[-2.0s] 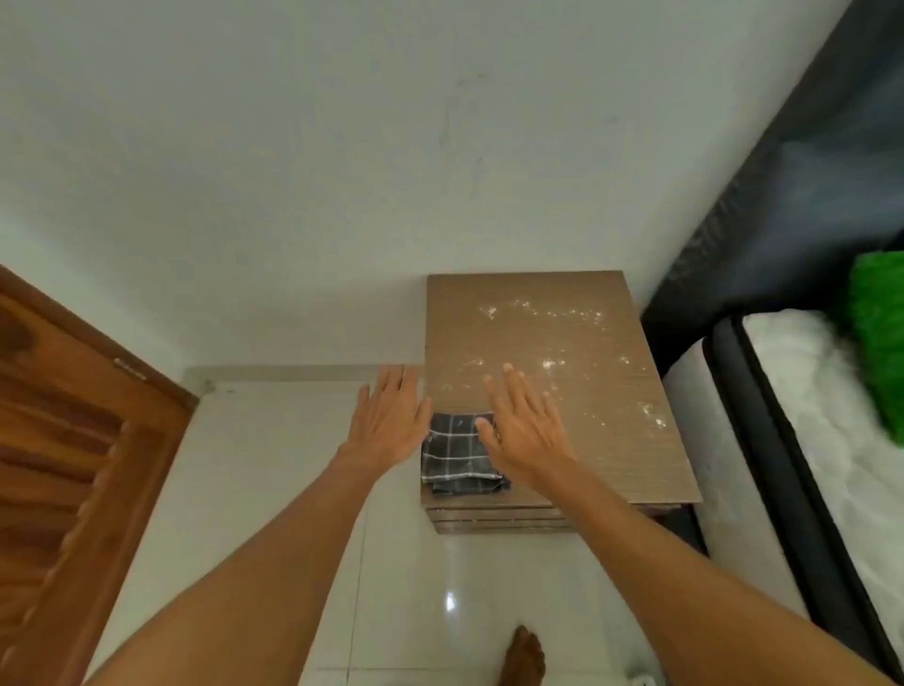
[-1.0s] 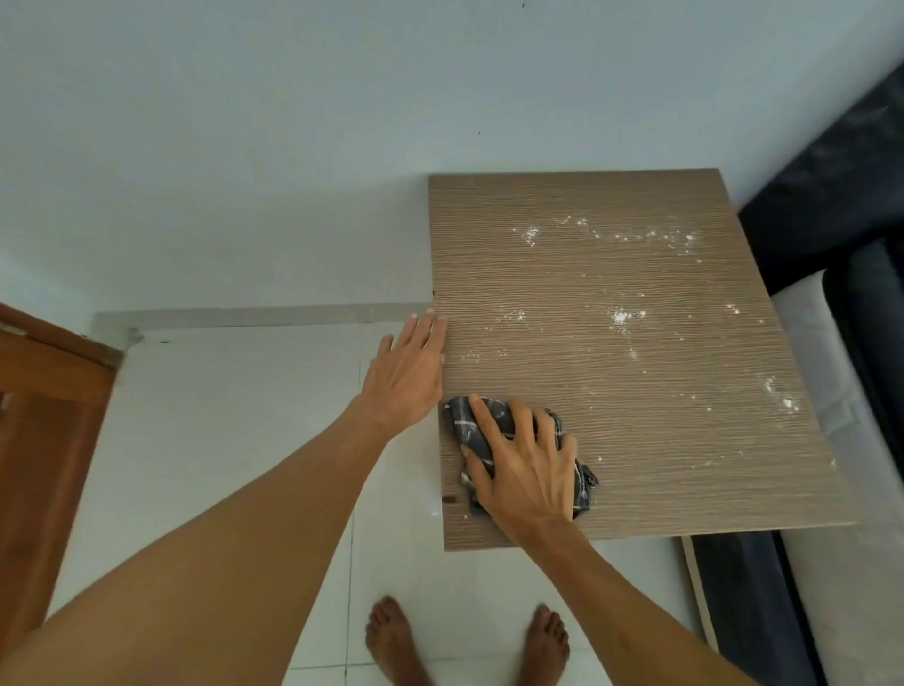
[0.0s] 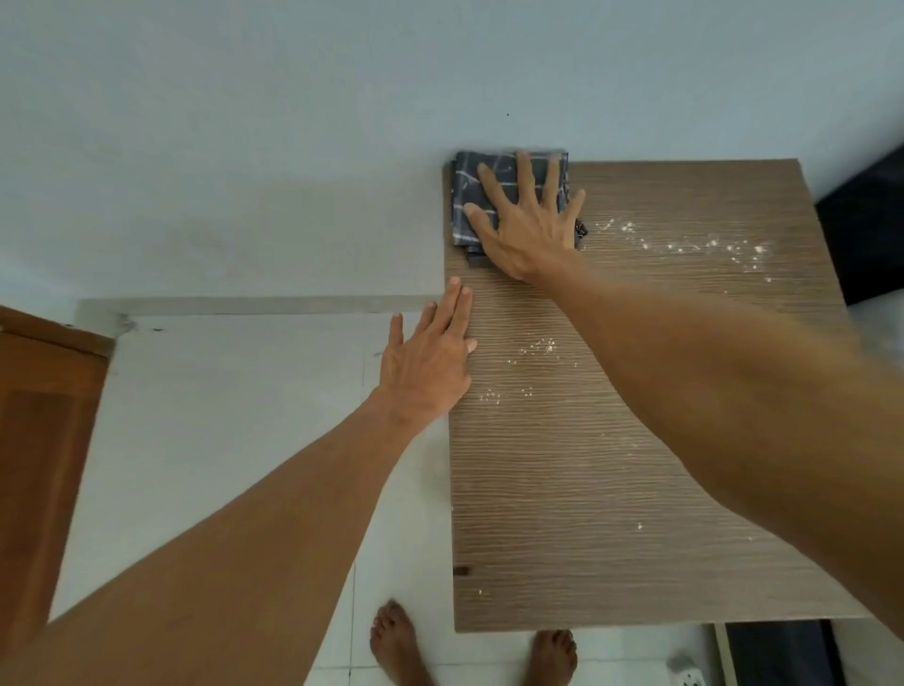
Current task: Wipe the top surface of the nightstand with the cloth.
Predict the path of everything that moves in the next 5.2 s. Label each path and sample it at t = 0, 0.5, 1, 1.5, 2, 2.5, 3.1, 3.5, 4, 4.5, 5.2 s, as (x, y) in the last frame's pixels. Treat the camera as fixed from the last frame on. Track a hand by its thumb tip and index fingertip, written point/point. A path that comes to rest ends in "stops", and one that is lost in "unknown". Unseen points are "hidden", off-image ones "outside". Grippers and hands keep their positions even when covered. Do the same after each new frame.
dark grey checked cloth: (511, 204) (529, 293) (530, 440) (517, 568) (549, 493) (539, 585) (662, 480) (635, 249) (500, 186) (529, 254) (542, 412)
left hand: (467, 341)/(463, 283) (453, 345)/(461, 283) (457, 346)/(463, 297) (475, 385)/(474, 335) (472, 399)/(476, 349) (476, 405)/(477, 354) (523, 417)/(505, 351) (539, 360)/(517, 313) (529, 355)/(511, 317) (488, 362)/(462, 329) (449, 367)/(442, 308)
right hand: (470, 208)/(487, 167) (487, 298)/(501, 248) (495, 463)/(491, 398) (512, 612)/(471, 561) (519, 515)/(508, 435) (550, 647)/(497, 593) (701, 544)/(627, 491) (639, 287)/(617, 220) (484, 222)/(467, 163) (505, 273)/(513, 206) (540, 450)/(505, 402)

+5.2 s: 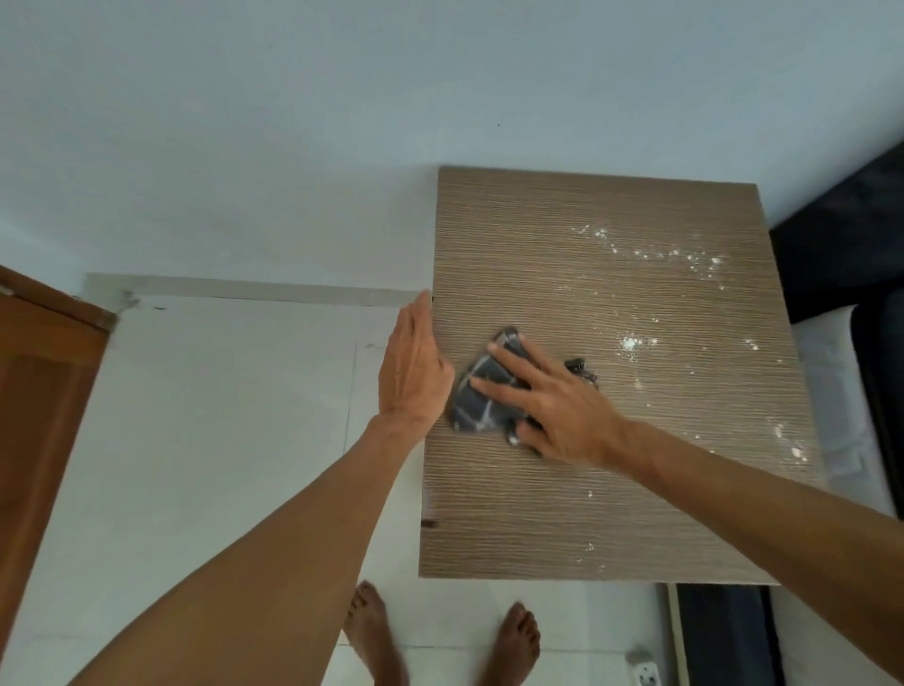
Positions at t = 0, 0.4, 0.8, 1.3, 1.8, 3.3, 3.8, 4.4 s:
dark grey checked cloth: (511, 388) (553, 328) (518, 513) (559, 434) (567, 588) (594, 268) (619, 385) (600, 422)
left hand: (431, 343)/(428, 290) (451, 352)/(461, 310) (442, 381)/(460, 339) (468, 405)/(472, 353) (491, 425)/(498, 379) (534, 328)/(512, 257) (536, 323)/(522, 259) (539, 333)/(528, 277)
right hand: (507, 422)/(480, 378) (535, 354)/(526, 302) (534, 580)/(483, 548) (551, 469)/(546, 381) (586, 637)/(528, 589) (571, 286)/(588, 239) (630, 421)/(618, 370) (592, 466)/(583, 403)

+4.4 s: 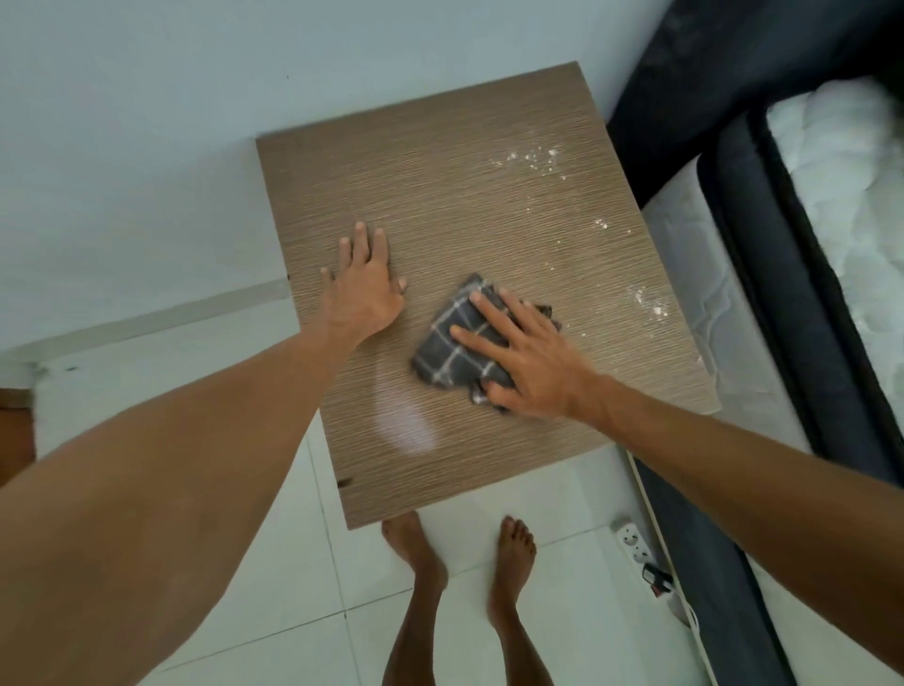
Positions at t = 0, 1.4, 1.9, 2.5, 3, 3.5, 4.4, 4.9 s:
dark grey checked cloth: (476, 342) (611, 500) (528, 244) (477, 147) (543, 279) (593, 345) (629, 454) (591, 144)
left hand: (400, 278)/(375, 227) (489, 357)/(456, 303) (494, 318)/(455, 258) (487, 275)/(442, 201) (480, 278)/(444, 205) (499, 299)/(464, 240) (511, 314)/(486, 257) (538, 248)/(507, 207)
right hand: (477, 383)/(459, 329) (633, 537)/(599, 492) (537, 282)/(534, 223) (460, 176)/(465, 129) (533, 316)/(524, 266) (618, 378)/(587, 336) (648, 503)/(639, 450) (606, 173)/(610, 133)

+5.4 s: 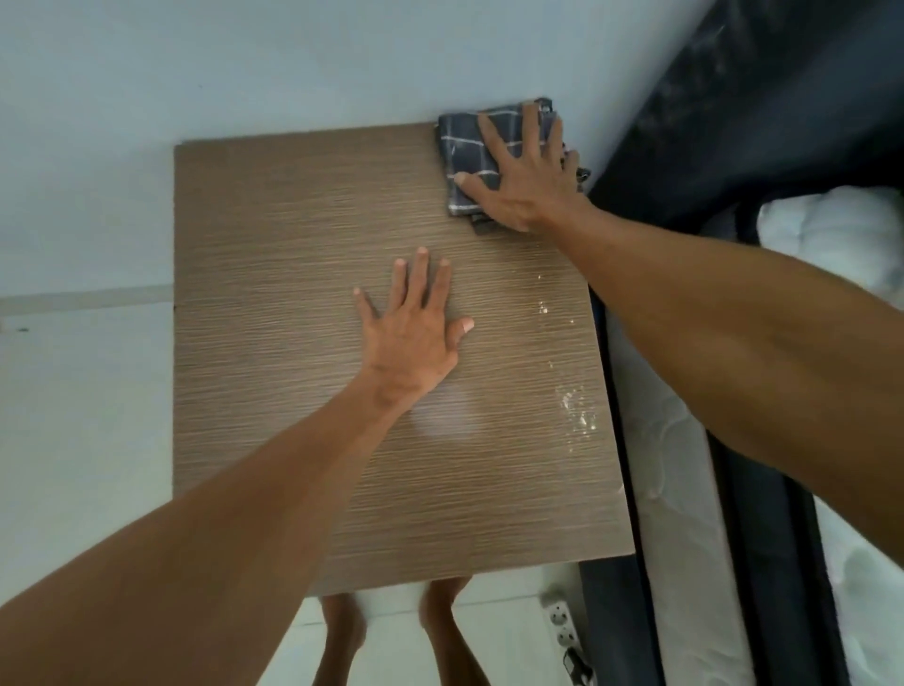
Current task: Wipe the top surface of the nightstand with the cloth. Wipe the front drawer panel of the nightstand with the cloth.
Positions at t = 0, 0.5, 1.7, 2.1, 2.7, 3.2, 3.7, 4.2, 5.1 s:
dark grey checked cloth: (504, 161) (527, 310) (559, 324) (580, 484) (522, 646) (566, 571) (521, 616) (560, 554) (291, 587)
left hand: (467, 314)/(442, 257) (462, 315)/(442, 259) (469, 348)/(458, 292) (465, 399)/(456, 342) (335, 599)/(341, 533) (301, 641)/(296, 573) (278, 685)/(273, 648) (254, 602)/(227, 561) (219, 627)/(215, 566)
right hand: (457, 177)/(485, 120) (499, 330)/(515, 269) (541, 349)/(554, 288) (559, 505)/(584, 442) (513, 671)/(529, 605) (543, 593)/(584, 543) (510, 640)/(526, 585) (540, 569)/(577, 528) (284, 614)/(291, 566)

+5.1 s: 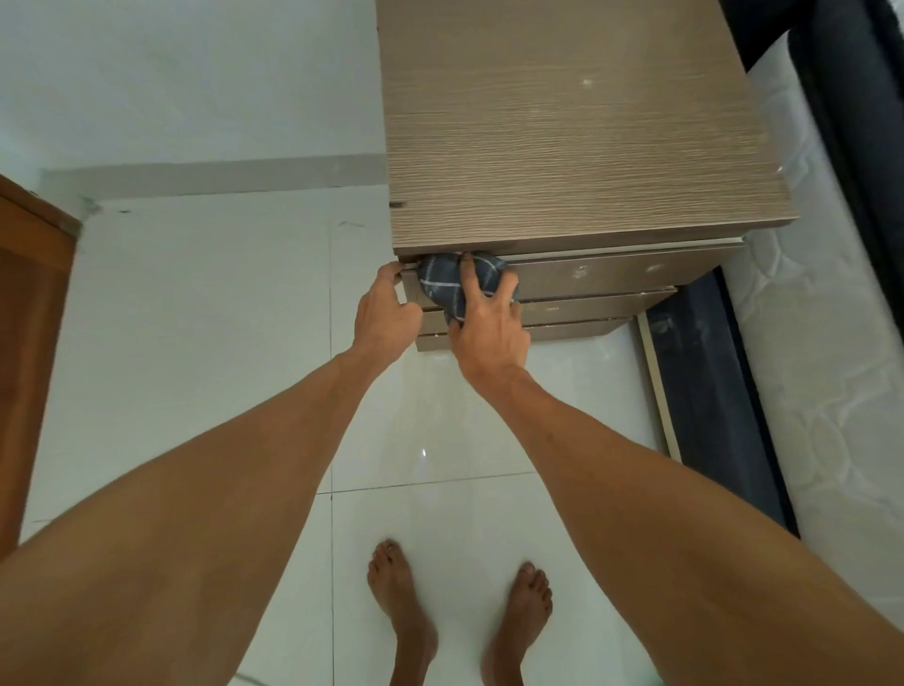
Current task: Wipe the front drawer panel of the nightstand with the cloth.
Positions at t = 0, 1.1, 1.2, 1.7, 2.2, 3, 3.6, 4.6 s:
dark grey checked cloth: (465, 287) (566, 280) (608, 277) (751, 268) (713, 257) (496, 275) (487, 306) (681, 271)
left hand: (405, 309)/(398, 260) (432, 337)/(415, 280) (433, 333)/(415, 276) (436, 337)/(420, 278) (411, 290)/(411, 265) (402, 283)/(415, 268) (430, 291)/(430, 266) (408, 294)/(406, 262)
right hand: (452, 321)/(469, 261) (573, 320)/(567, 258) (614, 317)/(609, 257) (736, 309)/(757, 257) (713, 259)/(753, 261) (454, 285)/(497, 260) (484, 323)/(458, 311) (659, 276)/(710, 264)

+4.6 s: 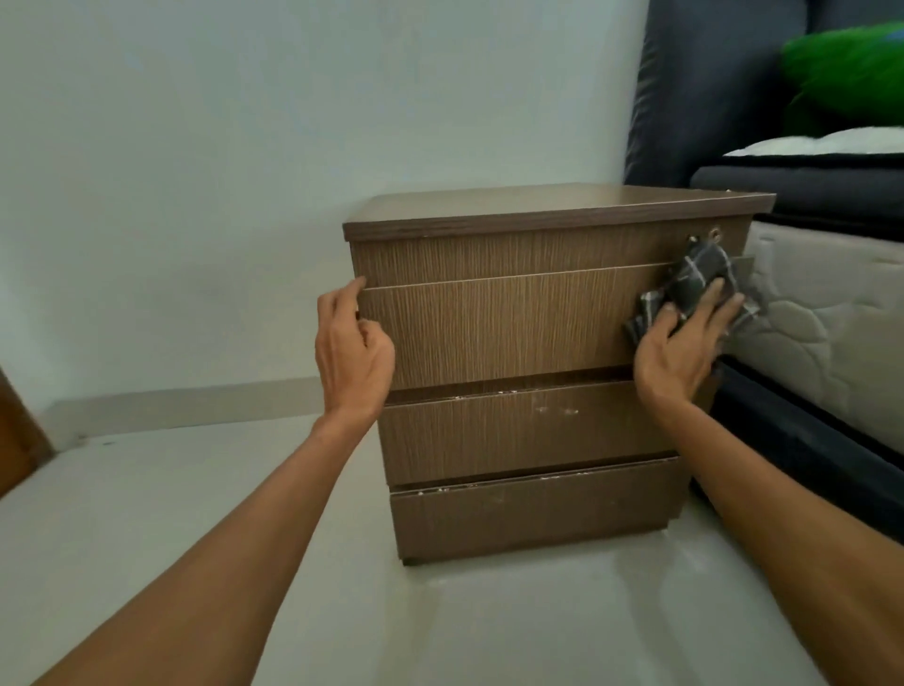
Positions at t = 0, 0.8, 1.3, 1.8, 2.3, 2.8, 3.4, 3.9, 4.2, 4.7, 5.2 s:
dark grey checked cloth: (695, 294) (420, 359) (431, 299) (693, 272) (603, 314) (415, 402) (430, 443) (488, 428) (597, 415) (621, 429) (513, 455)
left hand: (362, 319)/(362, 278) (354, 291)/(369, 292) (334, 281)/(363, 294) (341, 287)/(364, 293) (349, 286)/(366, 287) (333, 336)/(339, 308) (366, 407)/(382, 405) (380, 397)/(380, 403) (377, 399)/(379, 402) (375, 401)/(378, 407) (379, 394)/(380, 405)
right hand: (673, 302)/(724, 280) (422, 398)/(396, 356) (418, 337)/(429, 279) (672, 302)/(695, 258) (559, 333)/(602, 291) (432, 449)/(408, 395) (440, 485)/(414, 436) (478, 467)/(471, 420) (569, 438)/(598, 395) (612, 425)/(652, 429) (507, 453)/(537, 446)

